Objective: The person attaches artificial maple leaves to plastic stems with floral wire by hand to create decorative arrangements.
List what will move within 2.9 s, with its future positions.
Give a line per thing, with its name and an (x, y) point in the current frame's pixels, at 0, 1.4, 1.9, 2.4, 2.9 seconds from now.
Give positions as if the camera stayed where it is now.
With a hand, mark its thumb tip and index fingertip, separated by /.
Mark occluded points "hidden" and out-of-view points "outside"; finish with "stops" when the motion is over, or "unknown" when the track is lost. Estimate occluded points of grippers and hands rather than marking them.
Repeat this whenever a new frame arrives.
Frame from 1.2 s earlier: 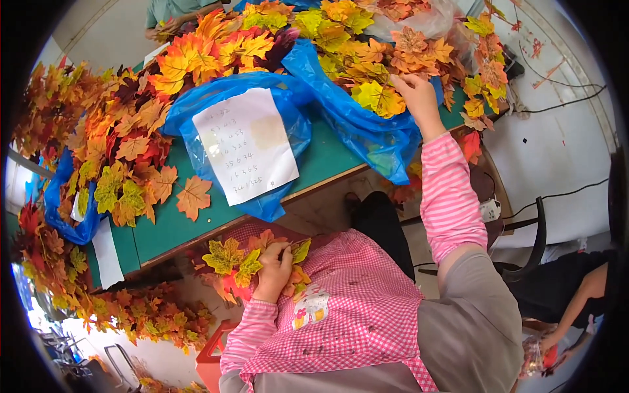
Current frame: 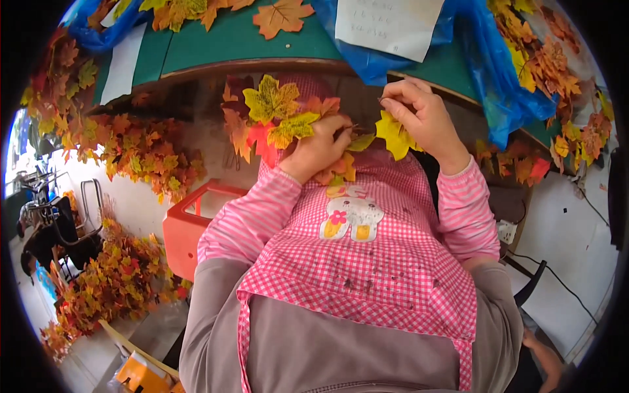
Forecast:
multicolored artificial maple leaf branch: (290, 123) (288, 129) (289, 127) (289, 125) (269, 124)
yellow artificial maple leaf: (396, 135) (363, 144) (353, 144) (368, 161) (353, 142)
left hand: (349, 134)/(349, 127) (346, 133)/(347, 128) (343, 130)/(343, 127) (339, 148)/(339, 146) (331, 140)/(335, 129)
right hand: (386, 107)/(389, 105) (361, 123)/(359, 120) (356, 125)/(353, 118) (375, 125)/(367, 125) (358, 130)/(350, 126)

